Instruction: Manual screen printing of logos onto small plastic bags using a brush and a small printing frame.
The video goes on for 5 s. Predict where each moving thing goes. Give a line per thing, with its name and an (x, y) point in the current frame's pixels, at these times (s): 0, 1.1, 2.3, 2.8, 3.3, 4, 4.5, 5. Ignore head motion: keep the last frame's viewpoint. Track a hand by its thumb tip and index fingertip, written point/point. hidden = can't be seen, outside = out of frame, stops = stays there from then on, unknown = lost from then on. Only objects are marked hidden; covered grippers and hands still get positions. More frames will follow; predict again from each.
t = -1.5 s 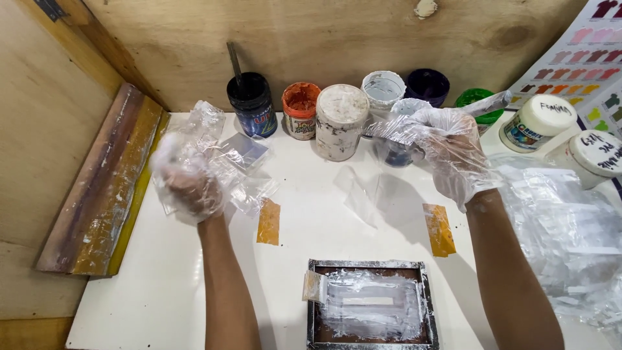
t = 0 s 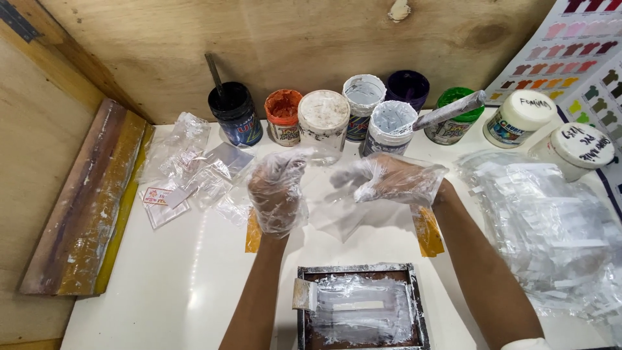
clear plastic bag: (348, 206) (346, 219) (345, 226) (347, 228) (343, 229) stops
left hand: (303, 160)/(296, 169) (281, 223)/(270, 227) (284, 228)/(256, 209) (290, 235)/(259, 207) (269, 214)/(255, 207) (270, 223)/(242, 216) (266, 211)/(232, 205) (274, 182)/(253, 184)
right hand: (355, 199)/(332, 177) (391, 203)/(386, 200) (399, 208)/(403, 210) (408, 220)/(410, 208) (387, 188)/(396, 176) (379, 195)/(387, 176) (374, 202)/(381, 177) (375, 210)/(380, 179)

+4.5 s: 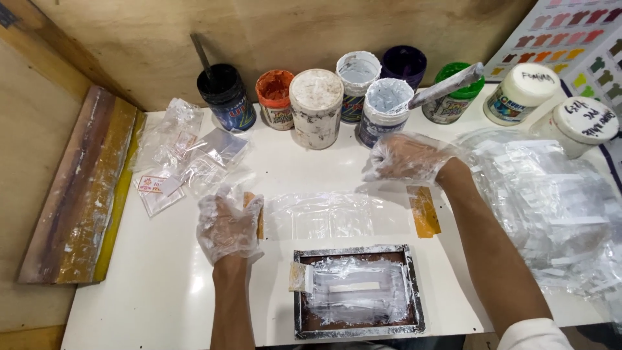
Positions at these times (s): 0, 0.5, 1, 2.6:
left hand: (259, 196)/(226, 191) (264, 167)/(244, 170) (253, 162)/(236, 153) (320, 188)/(329, 222)
right hand: (369, 185)/(376, 159) (369, 193)/(375, 161) (383, 200)/(386, 172) (412, 100)/(353, 77)

